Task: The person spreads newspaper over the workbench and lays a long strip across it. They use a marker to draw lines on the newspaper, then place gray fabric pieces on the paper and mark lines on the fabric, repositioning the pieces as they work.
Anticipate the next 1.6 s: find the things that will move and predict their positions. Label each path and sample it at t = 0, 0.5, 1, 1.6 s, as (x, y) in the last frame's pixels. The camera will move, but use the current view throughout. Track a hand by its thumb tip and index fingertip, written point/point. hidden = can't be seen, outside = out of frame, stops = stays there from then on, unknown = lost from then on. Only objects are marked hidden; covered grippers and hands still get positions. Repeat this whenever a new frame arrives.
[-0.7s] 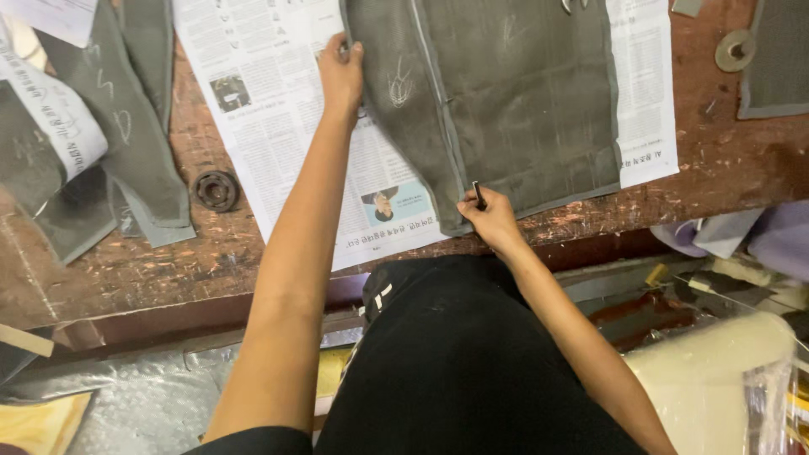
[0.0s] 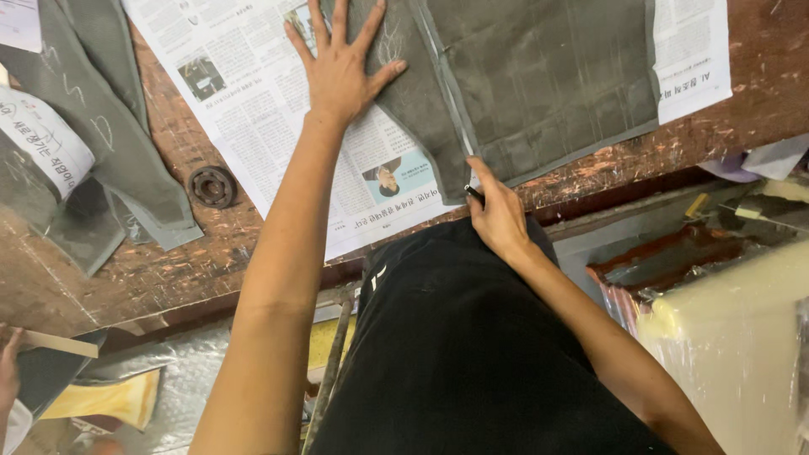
narrow gray fabric piece: (407, 73) (409, 65) (392, 46) (392, 43)
black marker: (475, 195) (471, 192) (471, 179) (473, 181)
left hand: (407, 64)/(381, 2) (407, 67)/(381, 5) (400, 21)/outside outside
right hand: (468, 198)/(472, 160) (464, 194)/(469, 157) (456, 192)/(462, 145) (457, 194)/(463, 142)

